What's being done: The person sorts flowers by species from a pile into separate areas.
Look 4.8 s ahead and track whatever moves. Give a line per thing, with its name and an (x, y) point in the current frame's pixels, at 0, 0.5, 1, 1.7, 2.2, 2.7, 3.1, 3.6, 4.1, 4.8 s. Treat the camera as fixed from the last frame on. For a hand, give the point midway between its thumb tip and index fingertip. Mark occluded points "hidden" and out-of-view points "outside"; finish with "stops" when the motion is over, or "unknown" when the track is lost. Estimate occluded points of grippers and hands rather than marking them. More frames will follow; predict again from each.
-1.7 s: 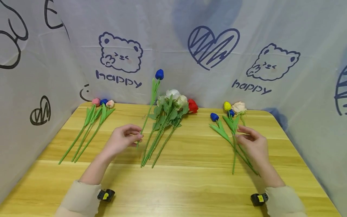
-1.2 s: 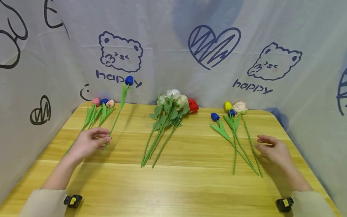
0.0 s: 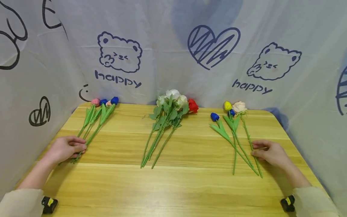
peach rose: (247, 133) (247, 133) (250, 134) (240, 120) (206, 113) (182, 117) (180, 121) (182, 119) (178, 116) (178, 122)
left hand: (90, 143) (91, 143) (92, 140) (133, 123) (167, 118) (176, 115) (175, 116) (175, 115) (171, 112) (171, 118)
right hand: (245, 146) (246, 146) (248, 145) (234, 133) (203, 131) (183, 134) (179, 138) (178, 138) (192, 133) (234, 135)

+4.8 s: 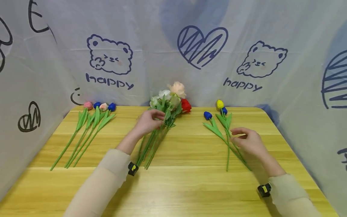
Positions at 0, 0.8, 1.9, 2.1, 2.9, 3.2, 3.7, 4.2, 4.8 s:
yellow tulip: (228, 134) (228, 134) (226, 132) (227, 127) (202, 101) (191, 102) (193, 102) (193, 103) (184, 102)
left hand: (164, 118) (166, 125) (165, 121) (164, 117) (176, 122) (180, 128) (184, 134) (184, 134) (173, 132)
right hand: (227, 133) (226, 136) (227, 136) (226, 131) (199, 117) (188, 116) stops

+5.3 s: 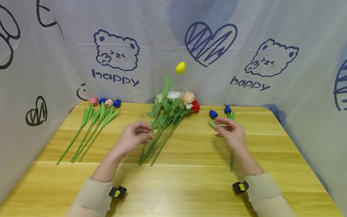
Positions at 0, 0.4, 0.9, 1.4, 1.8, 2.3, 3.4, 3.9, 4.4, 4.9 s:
yellow tulip: (163, 101) (133, 102) (106, 113) (94, 122) (96, 123) stops
blue tulip: (232, 121) (232, 121) (232, 121) (229, 136) (229, 136) (231, 135) (235, 114) (210, 109) (205, 109) (203, 110)
left hand: (152, 131) (125, 131) (99, 137) (85, 140) (86, 142) (85, 142) (131, 120) (175, 121) (187, 132) (186, 133)
right hand: (212, 122) (231, 128) (228, 136) (227, 137) (228, 138) (229, 137) (221, 120) (201, 116) (193, 118) (192, 119)

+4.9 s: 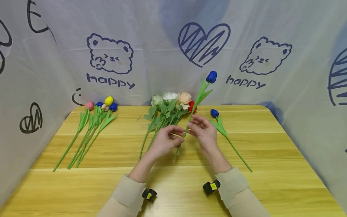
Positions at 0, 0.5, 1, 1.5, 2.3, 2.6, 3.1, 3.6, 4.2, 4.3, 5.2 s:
blue tulip: (192, 112) (191, 112) (186, 108) (164, 103) (106, 111) (93, 118) (87, 121) (84, 124) (84, 124) (84, 125) (84, 127)
blue tulip: (228, 139) (228, 139) (228, 139) (228, 139) (228, 139) (228, 139) (228, 139) (229, 138) (229, 138) (229, 137) (212, 114)
left hand: (183, 134) (183, 134) (177, 132) (157, 130) (103, 131) (89, 134) (81, 138) (79, 143) (80, 142) (79, 141) (139, 121)
right hand: (188, 119) (188, 119) (193, 121) (213, 125) (231, 141) (228, 145) (229, 146) (229, 146) (229, 146) (229, 145) (209, 126)

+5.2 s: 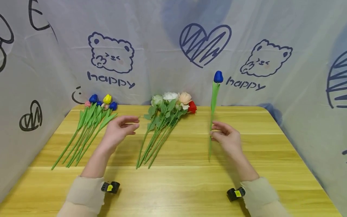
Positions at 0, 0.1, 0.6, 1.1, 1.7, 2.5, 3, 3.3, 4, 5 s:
blue tulip: (213, 115) (209, 111) (196, 105) (193, 104) (193, 105) (190, 104) (168, 104) (142, 102) (92, 117) (86, 125)
left hand: (139, 121) (149, 121) (180, 130) (181, 133) (180, 134) (176, 133) (156, 130) (134, 129) (86, 136) (79, 145)
right hand: (209, 127) (205, 124) (192, 117) (187, 117) (186, 118) (184, 117) (178, 119) (171, 122) stops

